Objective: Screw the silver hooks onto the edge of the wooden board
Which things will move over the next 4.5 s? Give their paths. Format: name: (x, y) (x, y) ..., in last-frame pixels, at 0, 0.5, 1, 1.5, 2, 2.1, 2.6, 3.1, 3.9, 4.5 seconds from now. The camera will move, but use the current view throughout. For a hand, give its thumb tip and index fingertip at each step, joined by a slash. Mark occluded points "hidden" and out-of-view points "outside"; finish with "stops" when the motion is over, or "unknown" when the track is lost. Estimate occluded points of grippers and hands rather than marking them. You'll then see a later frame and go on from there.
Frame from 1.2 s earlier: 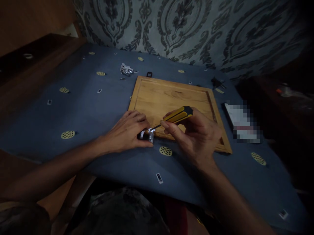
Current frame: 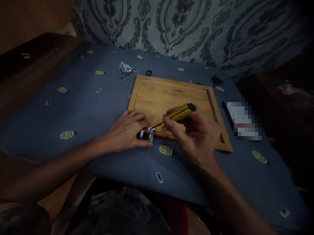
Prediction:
yellow and black screwdriver: (175, 116) (175, 116) (175, 116) (175, 116) (174, 115) (174, 114) (173, 114) (197, 109) (175, 115) (175, 114)
right hand: (161, 120)/(167, 121) (160, 121)/(163, 118) (160, 119)/(168, 124) (157, 117)/(172, 126) (157, 118)/(167, 125) (157, 119)/(164, 121) (157, 121)/(160, 116) (178, 110)/(179, 112) (158, 119)/(162, 115) (164, 118)/(161, 113)

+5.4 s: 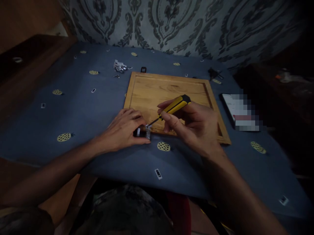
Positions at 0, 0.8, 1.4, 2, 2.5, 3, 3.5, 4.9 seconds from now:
yellow and black screwdriver: (170, 110) (169, 111) (178, 100) (169, 104) (168, 105) (166, 107) stops
left hand: (149, 141)/(144, 128) (149, 140)/(144, 128) (149, 141)/(144, 128) (149, 139)/(145, 128) (150, 144)/(146, 129) (152, 145)/(146, 128) (155, 144)/(148, 128) (150, 140)/(145, 128)
right hand: (157, 115)/(157, 111) (157, 118)/(153, 113) (173, 93)/(178, 93) (182, 94)/(183, 95) (175, 95)/(176, 107) (134, 85)/(135, 85) unknown

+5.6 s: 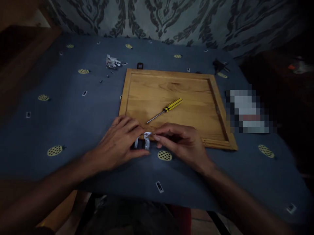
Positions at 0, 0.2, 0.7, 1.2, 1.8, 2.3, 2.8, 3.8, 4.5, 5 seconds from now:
right hand: (151, 138)/(153, 136) (150, 138)/(154, 136) (150, 137)/(149, 137) (151, 138)/(146, 133) (151, 139)/(141, 124) (152, 143)/(139, 126) (153, 141)/(138, 133) (154, 147)/(152, 151) (158, 143)/(151, 148) (158, 141)/(152, 148)

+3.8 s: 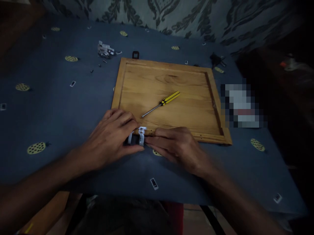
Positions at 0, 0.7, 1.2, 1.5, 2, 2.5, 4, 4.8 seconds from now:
right hand: (149, 142)/(147, 146) (153, 138)/(146, 144) (154, 136)/(147, 143) (150, 136)/(144, 141) (149, 132)/(147, 136) (146, 131)/(145, 135) (162, 114)/(159, 119) (182, 114)/(177, 113)

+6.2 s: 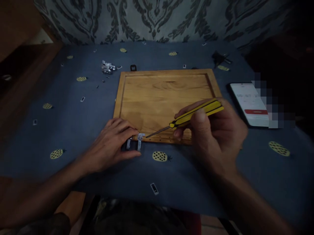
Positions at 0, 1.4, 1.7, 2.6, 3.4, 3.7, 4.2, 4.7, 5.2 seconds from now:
yellow and black screwdriver: (185, 119) (180, 127) (167, 128) (160, 117) (134, 115) (135, 117) (135, 120) (156, 112) (151, 113)
right hand: (192, 107)/(187, 117) (177, 124)/(180, 127) (155, 131)/(163, 130) (145, 119)/(160, 122) (120, 125)/(137, 121) (122, 130)/(137, 124) (124, 132)/(135, 128) (143, 115)/(156, 119) (140, 116)/(150, 120)

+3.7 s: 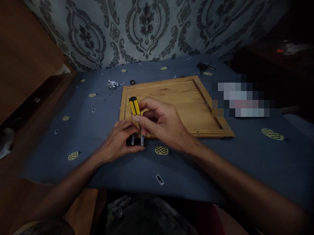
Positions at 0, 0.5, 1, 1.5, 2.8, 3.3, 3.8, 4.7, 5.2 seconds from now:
yellow and black screwdriver: (136, 112) (136, 113) (149, 107) (147, 109) (144, 113) (145, 114) (150, 109) (146, 112) (143, 116)
right hand: (127, 119)/(138, 117) (128, 118)/(136, 120) (140, 108)/(150, 112) (139, 111)/(147, 114) (133, 121)/(140, 115) (133, 121)/(145, 119) (140, 108)/(150, 113) (134, 118)/(149, 117) (130, 124)/(145, 121)

